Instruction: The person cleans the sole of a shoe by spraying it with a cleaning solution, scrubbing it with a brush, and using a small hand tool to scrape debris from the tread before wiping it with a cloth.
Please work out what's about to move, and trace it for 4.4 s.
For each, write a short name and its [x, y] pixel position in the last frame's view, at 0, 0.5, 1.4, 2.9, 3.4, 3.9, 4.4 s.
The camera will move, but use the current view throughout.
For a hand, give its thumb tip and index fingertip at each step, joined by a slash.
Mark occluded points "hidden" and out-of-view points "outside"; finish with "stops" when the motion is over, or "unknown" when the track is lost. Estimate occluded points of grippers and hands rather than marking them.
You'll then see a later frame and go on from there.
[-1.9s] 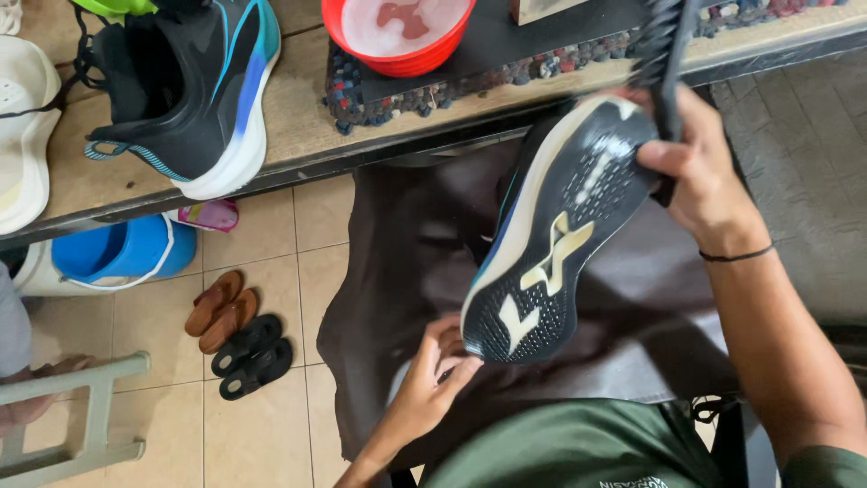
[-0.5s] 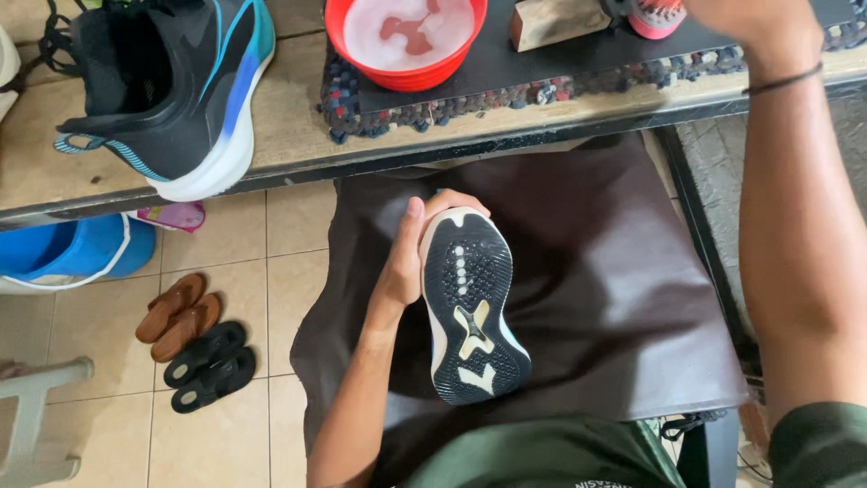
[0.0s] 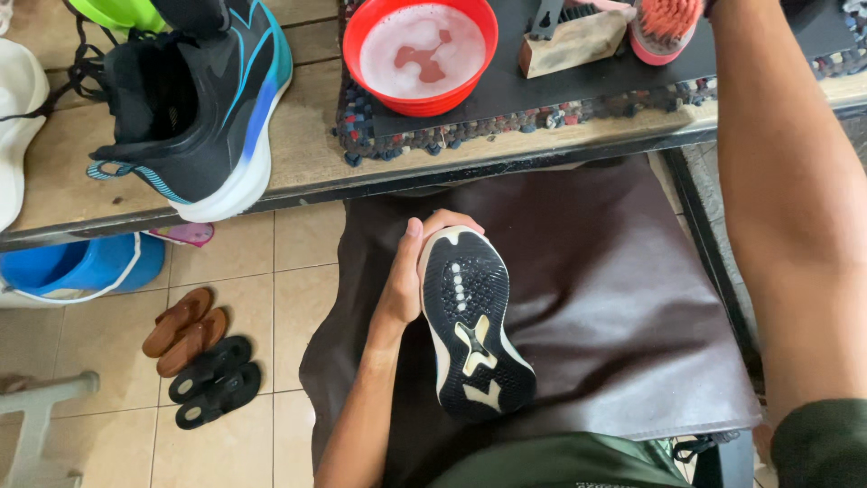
black-soled sneaker with cream markings: [470, 323] [460, 326] [433, 326] [435, 326] [446, 317] stops
small dark detail brush: hidden hidden [463, 340] [478, 353] [479, 347] [471, 343] [458, 333]
left hand: [413, 219]/[479, 230] [401, 219]/[468, 237] [348, 249]/[412, 245] [352, 263]/[422, 249] [372, 235]/[445, 238] [362, 239]/[436, 240] [363, 234]/[438, 237]

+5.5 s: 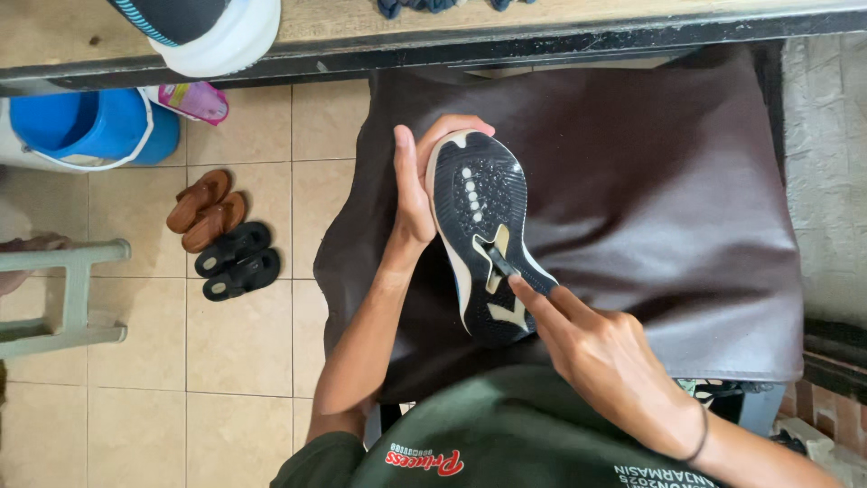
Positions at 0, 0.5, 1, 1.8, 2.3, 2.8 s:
black-soled sneaker with cream markings: [485, 237] [497, 229] [494, 226] [510, 230] [521, 231] [513, 232]
small dark detail brush: [501, 264] [526, 310] [488, 283] hidden hidden hidden
left hand: [395, 130]/[489, 141] [417, 104]/[512, 117] [417, 106]/[515, 119] [421, 86]/[523, 110] [435, 84]/[537, 110] [425, 95]/[527, 116]
right hand: [546, 321]/[517, 279] [554, 293]/[532, 277] [495, 308]/[509, 260] unknown

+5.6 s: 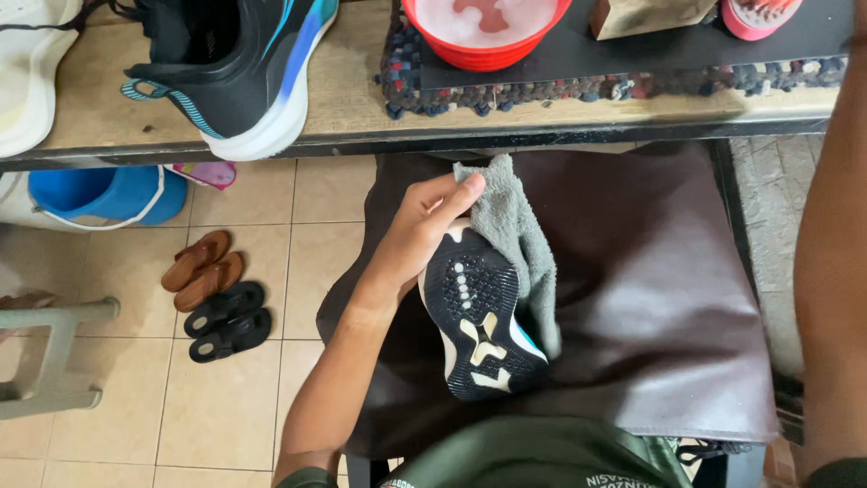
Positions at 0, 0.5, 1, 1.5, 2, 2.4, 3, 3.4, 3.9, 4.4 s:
black-soled sneaker with cream markings: [477, 314] [492, 328] [508, 327] [512, 324] [502, 306] [493, 307] [491, 303] stops
grey cloth: [518, 230] [521, 208] [548, 204] [561, 228] [581, 254] [513, 305] [523, 325] [526, 323] [529, 328] [536, 335]
small metal scraping tool: hidden [583, 228] [585, 214] [591, 211] [563, 279] [543, 324] hidden hidden hidden hidden
left hand: [486, 180]/[482, 210] [494, 206]/[512, 228] [536, 208]/[540, 201] [543, 214]/[532, 211] [498, 187]/[526, 197] [450, 196]/[519, 206] [447, 195]/[509, 205] [459, 195]/[519, 206] stops

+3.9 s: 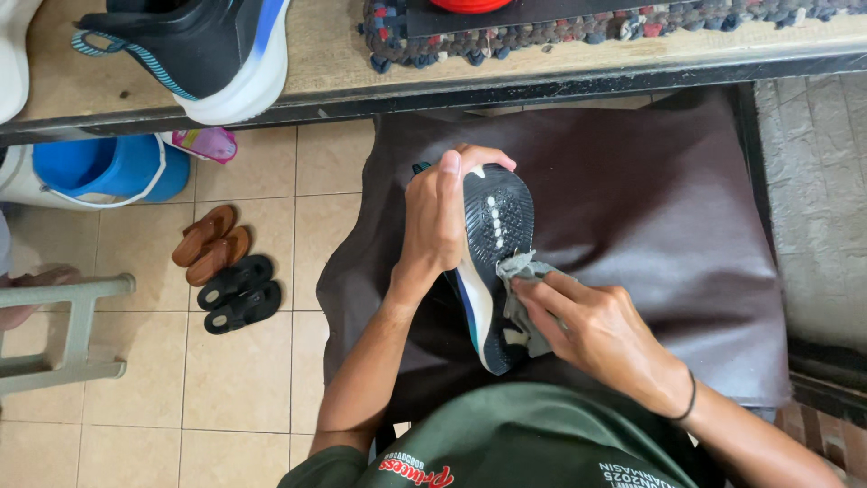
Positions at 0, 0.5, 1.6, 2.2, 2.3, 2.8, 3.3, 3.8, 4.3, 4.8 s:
black-soled sneaker with cream markings: [493, 267] [492, 267] [501, 268] [498, 266] [501, 266] [500, 266] [508, 272] [509, 279] [515, 280] [517, 279]
grey cloth: [528, 296] [537, 303] [542, 302] [541, 298] [543, 300] [555, 296] [558, 322] [565, 316] stops
small metal scraping tool: hidden hidden hidden [565, 324] [571, 322] [578, 306] [586, 290] [603, 276] [582, 277] [575, 277]
left hand: [448, 155]/[517, 165] [445, 156]/[515, 170] [473, 171]/[522, 175] [463, 159]/[516, 164] [468, 157]/[517, 162] [472, 159]/[512, 164] [492, 174]/[529, 169] [493, 187]/[530, 176] [508, 190]/[538, 177] [505, 193]/[535, 177]
right hand: [528, 300]/[515, 296] [555, 317]/[551, 323] [572, 323]/[558, 328] [537, 324]/[532, 321] [539, 322]/[536, 324] [568, 339]/[538, 323] [545, 289]/[539, 280] [566, 277]/[557, 269] [564, 286]/[555, 263] [563, 280]/[572, 279]

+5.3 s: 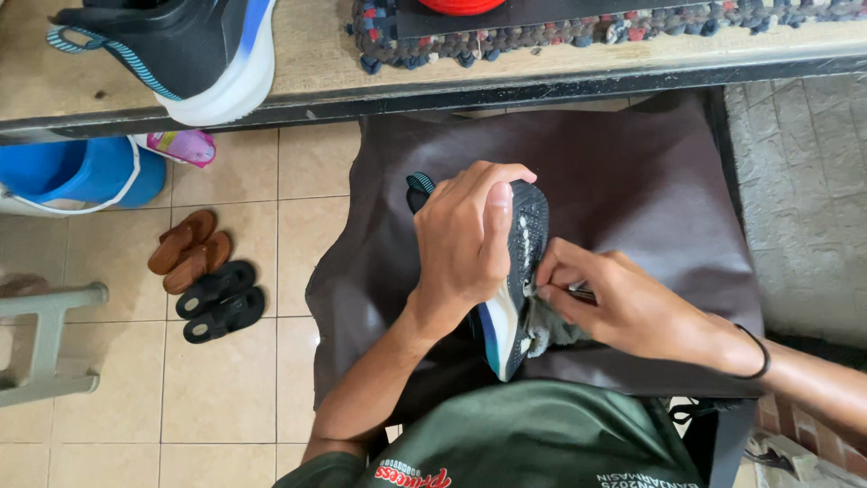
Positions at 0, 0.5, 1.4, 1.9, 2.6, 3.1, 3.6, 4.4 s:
black-soled sneaker with cream markings: [512, 279] [503, 277] [509, 279] [487, 264] [490, 266] [477, 260] [491, 266] [496, 266]
grey cloth: [553, 320] [541, 319] [541, 317] [539, 309] [537, 296] [526, 291] [524, 294] [514, 295]
small metal scraping tool: [574, 291] [573, 294] [570, 298] [580, 311] hidden hidden hidden [542, 319]
left hand: [500, 190]/[534, 180] [486, 184]/[522, 174] [498, 194]/[528, 180] [440, 157]/[513, 174] [457, 163]/[505, 167] [418, 143]/[499, 176] [450, 165]/[513, 173] [438, 163]/[525, 169]
right hand: [549, 298]/[543, 292] [550, 295]/[552, 305] [542, 303]/[544, 296] [562, 307]/[562, 305] [551, 313]/[553, 315] [530, 318]/[522, 312] [518, 294]/[509, 285] [520, 307]/[518, 290]

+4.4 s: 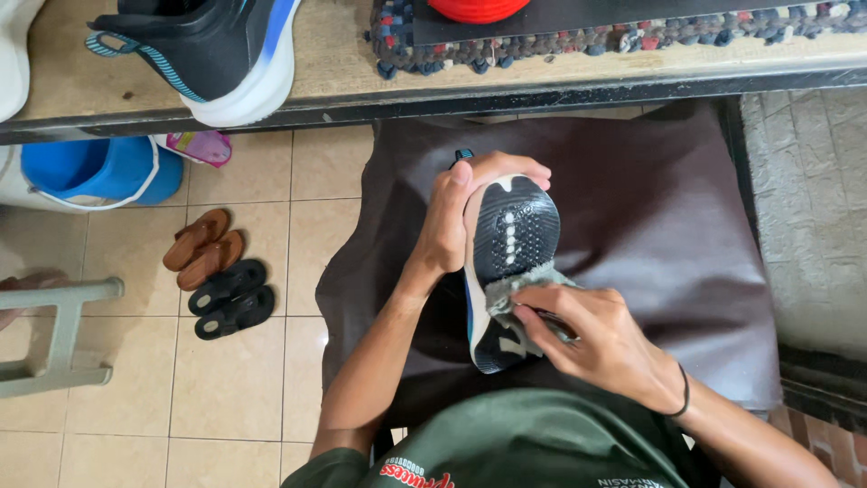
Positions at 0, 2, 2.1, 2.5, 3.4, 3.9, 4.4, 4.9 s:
black-soled sneaker with cream markings: [509, 268] [522, 292] [528, 285] [604, 165] [684, 239] [565, 284] [476, 290] [506, 264]
grey cloth: [526, 298] [516, 205] [503, 205] [440, 156] [515, 306] [500, 341] [556, 262] [695, 214]
left hand: [456, 166]/[540, 174] [499, 140]/[523, 152] [452, 121]/[484, 135] [341, 181]/[359, 158] [538, 313]/[522, 310] [523, 215]/[592, 197] [407, 172]/[506, 164] [445, 141]/[520, 145]

